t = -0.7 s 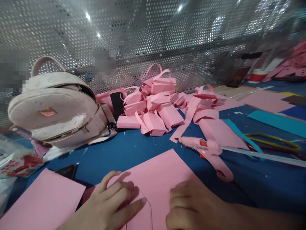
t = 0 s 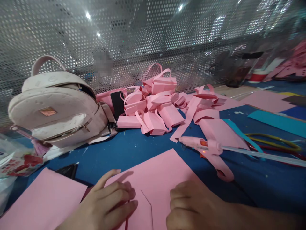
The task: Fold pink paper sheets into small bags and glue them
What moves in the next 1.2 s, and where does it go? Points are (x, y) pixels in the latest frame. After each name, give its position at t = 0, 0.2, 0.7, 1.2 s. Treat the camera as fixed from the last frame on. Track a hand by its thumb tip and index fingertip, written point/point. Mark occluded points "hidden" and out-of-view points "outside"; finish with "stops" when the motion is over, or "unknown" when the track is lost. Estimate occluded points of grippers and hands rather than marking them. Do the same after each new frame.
left hand: (127, 205)/(140, 204) (127, 205)/(139, 204) (126, 192)/(131, 187) (122, 201)/(111, 204)
right hand: outside (169, 229)/outside outside/(154, 222) unknown

